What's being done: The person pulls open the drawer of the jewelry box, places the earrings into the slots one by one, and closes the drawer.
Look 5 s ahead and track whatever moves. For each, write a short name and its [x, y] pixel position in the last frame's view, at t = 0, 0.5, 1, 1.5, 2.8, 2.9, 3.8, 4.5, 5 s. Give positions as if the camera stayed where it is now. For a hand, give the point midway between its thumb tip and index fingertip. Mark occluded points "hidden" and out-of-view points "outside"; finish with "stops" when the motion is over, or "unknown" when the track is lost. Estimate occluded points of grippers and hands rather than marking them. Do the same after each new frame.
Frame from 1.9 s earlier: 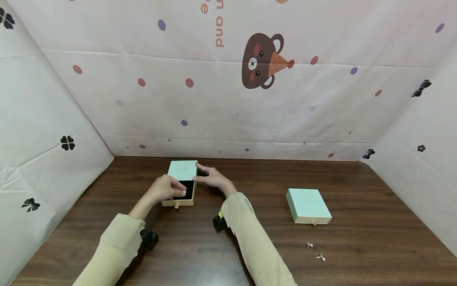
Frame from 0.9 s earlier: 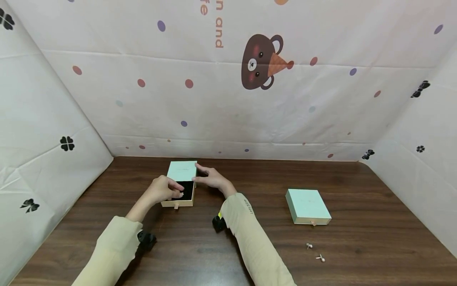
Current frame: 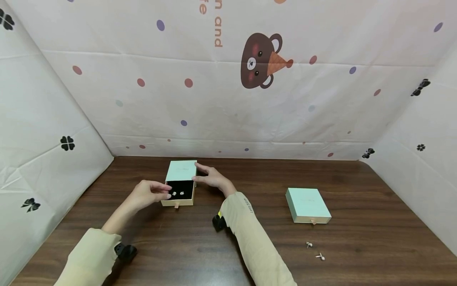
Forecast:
left hand: [170, 194] [164, 197] [162, 199] [162, 198] [162, 194] [163, 193] [166, 185] [167, 182] [167, 181]

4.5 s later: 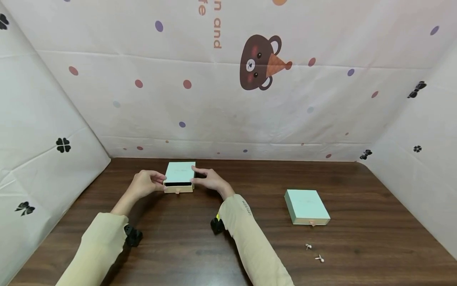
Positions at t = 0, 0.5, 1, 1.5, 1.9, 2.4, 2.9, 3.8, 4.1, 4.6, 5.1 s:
left hand: [165, 184] [165, 183] [166, 182] [169, 181] [185, 172] [219, 171] [254, 176] [294, 192] [300, 198] stops

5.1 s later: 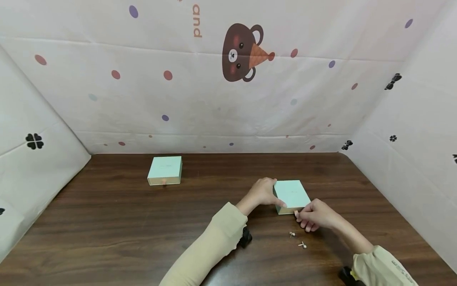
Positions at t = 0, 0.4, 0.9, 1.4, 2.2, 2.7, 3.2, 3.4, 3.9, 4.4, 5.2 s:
black-lined drawer of mint jewelry box: [293, 211] [293, 210] [296, 212] [298, 215] [300, 220] stops
small pearl stud earring: [303, 245] [303, 245] [303, 245] [303, 245] [303, 245] [303, 245] [302, 246] [302, 246] [308, 249] [317, 250] [320, 242]
right hand: [300, 222] [298, 220] [303, 228] [304, 234] [308, 244] [309, 249] [304, 250] [304, 250] [309, 254] [320, 252] [325, 243]

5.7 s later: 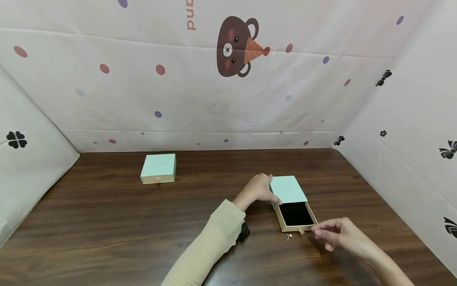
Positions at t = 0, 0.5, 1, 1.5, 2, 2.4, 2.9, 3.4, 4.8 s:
small pearl stud earring: [315, 231] [314, 227] [312, 221] [307, 217] [304, 215] [301, 214] stops
right hand: [319, 234] [317, 230] [314, 223] [308, 219] [303, 216] [301, 216] [301, 219] [300, 218] [299, 238]

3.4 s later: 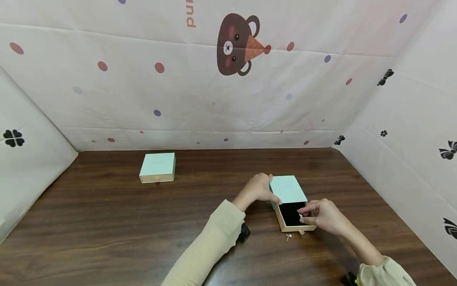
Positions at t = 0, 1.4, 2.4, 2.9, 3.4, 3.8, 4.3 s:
small pearl stud earring: [288, 236] [288, 236] [290, 238] [290, 242] [292, 247] stops
right hand: [301, 219] [300, 239] [292, 243] [290, 247] [294, 253] stops

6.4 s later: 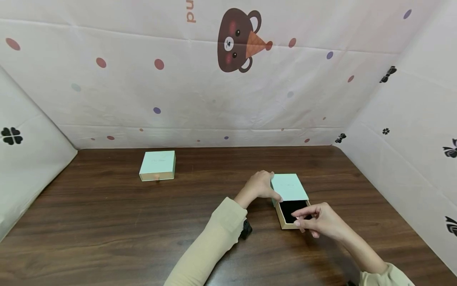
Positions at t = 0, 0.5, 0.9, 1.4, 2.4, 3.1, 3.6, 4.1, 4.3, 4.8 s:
small pearl stud earring: [296, 220] [296, 216] [294, 213] [291, 212] stops
right hand: [297, 222] [296, 219] [294, 216] [292, 215] [291, 217] [297, 216] [311, 220] [318, 222] stops

